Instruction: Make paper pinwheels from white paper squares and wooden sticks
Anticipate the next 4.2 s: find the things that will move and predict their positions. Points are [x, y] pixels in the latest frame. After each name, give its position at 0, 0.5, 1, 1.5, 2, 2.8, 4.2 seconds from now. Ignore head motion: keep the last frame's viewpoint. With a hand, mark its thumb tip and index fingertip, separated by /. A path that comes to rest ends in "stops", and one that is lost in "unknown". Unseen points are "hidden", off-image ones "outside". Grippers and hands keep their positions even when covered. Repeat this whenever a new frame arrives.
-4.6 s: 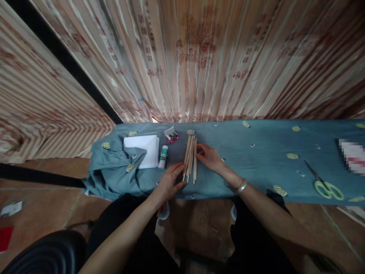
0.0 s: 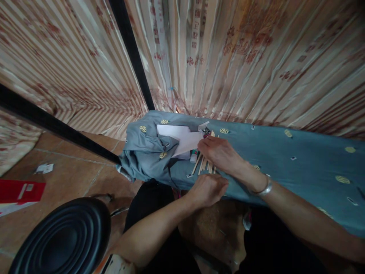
white paper square: [188, 142] [272, 148] [264, 176] [261, 171] [251, 169] [250, 169] [253, 173]
left hand: [227, 186]/[226, 191] [239, 179]/[242, 175] [249, 188]/[253, 179] [250, 186]/[260, 173] [250, 203]/[252, 181] [249, 203]/[250, 181] [226, 191]/[230, 177]
right hand: [202, 149]/[200, 151] [296, 165]/[291, 162] [272, 199]/[266, 192] [263, 172]/[259, 173] [258, 172]/[257, 168] [258, 171]/[256, 165] [288, 189]/[279, 177]

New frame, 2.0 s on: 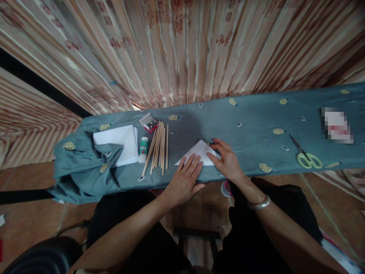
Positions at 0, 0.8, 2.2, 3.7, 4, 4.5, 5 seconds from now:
left hand: [204, 186]/[203, 164] [204, 185]/[203, 164] [181, 183]/[182, 167] [179, 176]/[178, 163] [182, 162]/[178, 153] [191, 153]/[186, 145] [188, 152]/[184, 142]
right hand: [208, 153]/[208, 148] [207, 152]/[206, 145] [233, 161]/[227, 151] [203, 158]/[207, 144] [201, 157]/[206, 143] [201, 155]/[204, 139] [206, 148]/[207, 137]

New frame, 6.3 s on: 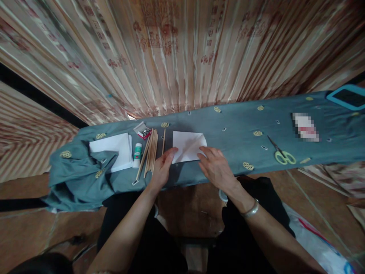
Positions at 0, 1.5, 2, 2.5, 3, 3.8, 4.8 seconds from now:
white paper square: [188, 146] [195, 161] [196, 158] stops
left hand: [174, 153]/[177, 151] [181, 168]/[184, 167] [193, 172]/[199, 162] [200, 179]/[200, 163] stops
right hand: [200, 160]/[196, 155] [207, 168]/[203, 166] [206, 159]/[205, 152] [206, 157]/[206, 150] [206, 157]/[206, 150] [206, 156]/[206, 149] [202, 164]/[203, 155]

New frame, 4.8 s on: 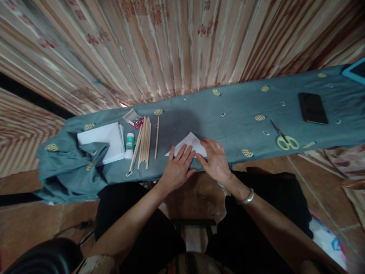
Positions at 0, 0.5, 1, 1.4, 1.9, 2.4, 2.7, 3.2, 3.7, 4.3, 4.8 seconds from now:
white paper square: [190, 145] [191, 148] [191, 148] [192, 146] [192, 148] [191, 149] [191, 149] [187, 154] [186, 157] [190, 149] [195, 144]
left hand: [195, 169]/[195, 152] [171, 172]/[170, 156] [170, 173]/[169, 157] [181, 175]/[180, 158] [186, 171]/[186, 159] [165, 172]/[164, 161] [168, 167]/[166, 154] [169, 159]/[167, 149] [173, 161]/[171, 152] [172, 150]/[171, 145] [181, 154]/[178, 154]
right hand: [198, 153]/[199, 143] [216, 155]/[215, 145] [221, 155]/[215, 146] [204, 164]/[193, 155] [201, 168]/[191, 159] [220, 166]/[212, 158] [207, 154]/[208, 144] [204, 151]/[202, 148] [195, 154]/[195, 152] [204, 158]/[199, 157] [219, 154]/[216, 146]

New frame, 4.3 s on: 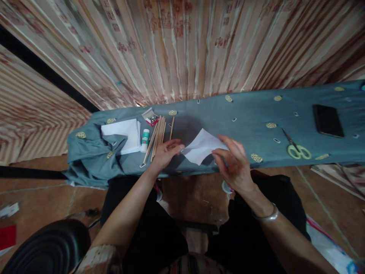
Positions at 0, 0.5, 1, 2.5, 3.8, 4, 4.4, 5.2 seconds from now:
white paper square: [202, 146] [207, 142] [202, 139] [189, 118] [181, 111] [185, 113] stops
green-handled scissors: [294, 146] [294, 146] [289, 143] [223, 135] [202, 147] stops
left hand: [186, 146]/[183, 142] [192, 150]/[190, 151] [190, 143]/[187, 143] [173, 122]/[172, 120] [167, 118]/[166, 117] [170, 119]/[169, 119] [171, 120]/[170, 121] [172, 120]/[171, 121]
right hand: [215, 155]/[211, 154] [230, 153]/[227, 145] [286, 149]/[286, 143] [225, 142]/[226, 138] [207, 153]/[196, 152] stops

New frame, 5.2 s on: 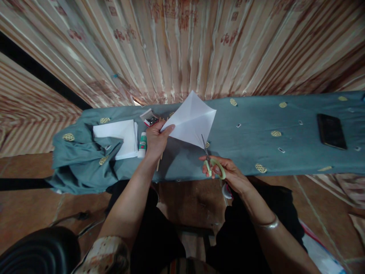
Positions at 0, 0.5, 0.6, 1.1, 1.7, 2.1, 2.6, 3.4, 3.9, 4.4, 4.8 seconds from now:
white paper square: [192, 119] [193, 119] [193, 120] [192, 120] [192, 120] [192, 120] [196, 123] [197, 123] [200, 127] [199, 126] [202, 129]
left hand: [174, 126]/[173, 126] [175, 126]/[173, 127] [175, 126]/[173, 127] [174, 126]/[173, 126] [174, 125]/[173, 125] [175, 126]/[174, 126] [179, 128]/[176, 127] [179, 129]/[178, 127] [181, 132]/[180, 130] [182, 132]/[180, 131] [183, 134]/[182, 133]
right hand: [211, 166]/[200, 162] [211, 167]/[200, 162] [211, 167]/[200, 162] [208, 167]/[199, 162] [206, 166]/[199, 162] [207, 165]/[199, 163] [207, 164]/[199, 162] [208, 163]/[201, 163] [207, 163]/[206, 165] [207, 162]/[206, 162] [208, 162]/[207, 161]

